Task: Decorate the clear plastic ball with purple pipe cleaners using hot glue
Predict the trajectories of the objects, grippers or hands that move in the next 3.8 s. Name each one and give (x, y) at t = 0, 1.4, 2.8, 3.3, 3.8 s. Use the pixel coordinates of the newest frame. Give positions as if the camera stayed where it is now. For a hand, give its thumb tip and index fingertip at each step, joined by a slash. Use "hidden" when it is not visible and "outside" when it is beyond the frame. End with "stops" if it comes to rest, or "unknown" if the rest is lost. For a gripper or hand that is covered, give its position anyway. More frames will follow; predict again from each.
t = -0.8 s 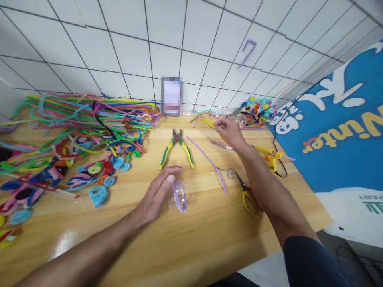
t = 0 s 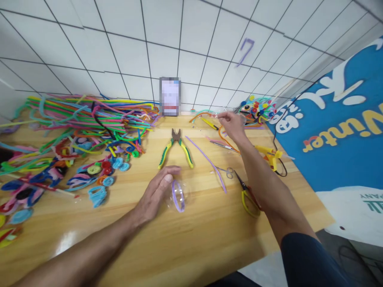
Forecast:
left hand: (170, 175)/(180, 173) (162, 173)/(171, 171) (159, 166)/(167, 169) stops
right hand: (220, 119)/(216, 117) (201, 177)/(201, 156) (246, 130)/(242, 127) (249, 128)/(244, 128) (240, 126)/(243, 124)

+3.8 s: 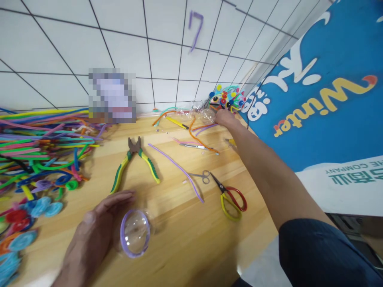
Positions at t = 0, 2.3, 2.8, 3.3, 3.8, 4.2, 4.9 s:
short pink pipe cleaner: (182, 142) (182, 142) (180, 142) (119, 174) (141, 191) (160, 166) (177, 153)
left hand: (93, 206)/(127, 197) (105, 207)/(136, 201) (105, 207)/(135, 201) (75, 191)/(119, 182) (138, 208)/(135, 194) (164, 170)/(152, 164) (180, 149)/(168, 144)
right hand: (214, 120)/(217, 117) (182, 134)/(179, 134) (181, 135)/(179, 137) (144, 158)/(141, 158) (164, 165)/(165, 168) (172, 159)/(174, 153) (176, 148)/(184, 144)

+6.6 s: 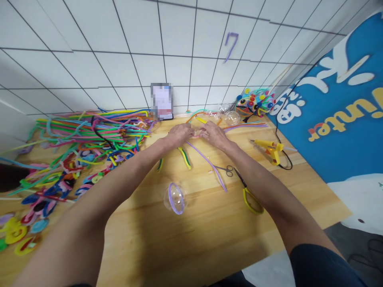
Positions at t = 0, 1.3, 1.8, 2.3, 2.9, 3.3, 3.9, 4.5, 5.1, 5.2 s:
long purple pipe cleaner: (210, 163) (208, 161) (213, 150) (210, 131) (196, 136) (192, 141) (193, 144) (197, 143) stops
short pink pipe cleaner: (196, 134) (190, 140) (152, 140) stops
left hand: (191, 134)/(191, 137) (185, 134)/(184, 138) (162, 124)/(161, 122) (189, 136)/(188, 145) (179, 116)/(173, 101) (176, 125)/(180, 109) (187, 136)/(189, 141) (198, 137)/(189, 139) (194, 134)/(191, 137) (195, 135)/(192, 137)
right hand: (202, 133)/(199, 131) (198, 148)/(201, 149) (208, 131)/(212, 133) (213, 119)/(219, 119) (204, 128)/(203, 122) (204, 136)/(196, 135) (200, 130)/(194, 122) (202, 127)/(198, 128) (201, 127)/(200, 133) (200, 128)/(199, 135)

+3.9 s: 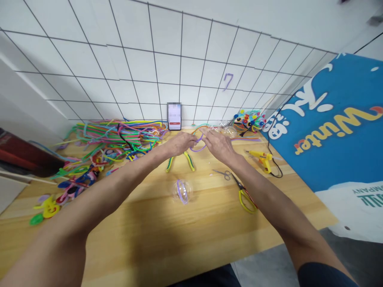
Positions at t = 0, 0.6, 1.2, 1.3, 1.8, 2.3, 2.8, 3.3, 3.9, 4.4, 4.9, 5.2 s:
long purple pipe cleaner: (198, 149) (201, 148) (202, 147) (202, 147) (201, 143) (201, 144) (197, 143) (200, 154) (198, 159) (196, 147) (197, 146) (199, 148)
left hand: (193, 143)/(195, 147) (204, 142)/(196, 144) (199, 141)/(197, 143) (200, 142)/(197, 143) (201, 132)/(196, 138) (202, 141)/(195, 141) (190, 142)/(190, 143) (190, 144)/(192, 142) (190, 145)/(191, 147) (187, 134)/(189, 136) (193, 136)/(195, 137) (193, 147)/(194, 145)
right hand: (204, 138)/(199, 132) (206, 136)/(203, 137) (205, 136)/(203, 141) (204, 137)/(203, 142) (204, 139)/(201, 141) (202, 138)/(206, 141) (201, 140)/(204, 139) (202, 134)/(200, 138) (205, 142)/(206, 141) (205, 140)/(205, 140) (208, 140)/(207, 142) (200, 149)/(201, 146)

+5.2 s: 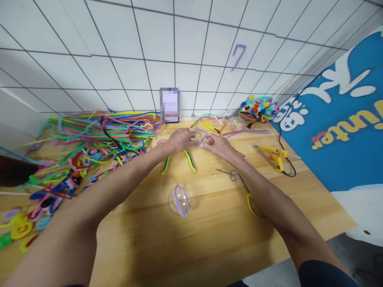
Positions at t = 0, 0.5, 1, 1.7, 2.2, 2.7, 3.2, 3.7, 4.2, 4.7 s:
long purple pipe cleaner: (200, 143) (204, 125) (200, 149) (199, 133) (198, 148) (202, 150) (204, 152) (205, 154) (208, 155) (204, 146)
left hand: (193, 142)/(194, 140) (194, 125)/(197, 127) (189, 147)/(194, 144) (190, 126)/(188, 121) (196, 130)/(193, 138) (199, 140)/(200, 136) (202, 142)/(202, 139) (206, 145)/(201, 140) (204, 148)/(199, 144) (198, 137)/(197, 135)
right hand: (201, 144)/(202, 141) (211, 121)/(212, 126) (212, 143)/(209, 139) (206, 133)/(205, 132) (206, 132)/(205, 138) (209, 135)/(209, 141) (211, 138)/(208, 139) (209, 139)/(207, 143) (212, 137)/(212, 142) (214, 130)/(212, 133)

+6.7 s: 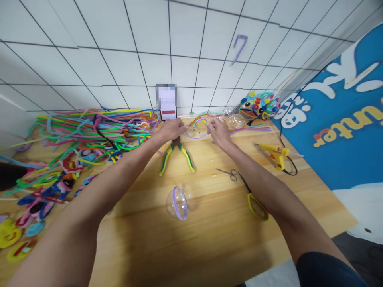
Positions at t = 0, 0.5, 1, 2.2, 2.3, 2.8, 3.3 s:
left hand: (185, 129)/(183, 131) (193, 127)/(188, 132) (201, 124)/(195, 132) (191, 136)/(189, 133) (191, 136)/(188, 132) (188, 132)/(187, 126) (164, 177)/(168, 174)
right hand: (207, 123)/(206, 127) (208, 119)/(210, 124) (209, 123)/(210, 127) (206, 136)/(202, 129) (205, 135)/(202, 130) (209, 136)/(205, 129) (213, 157)/(211, 160)

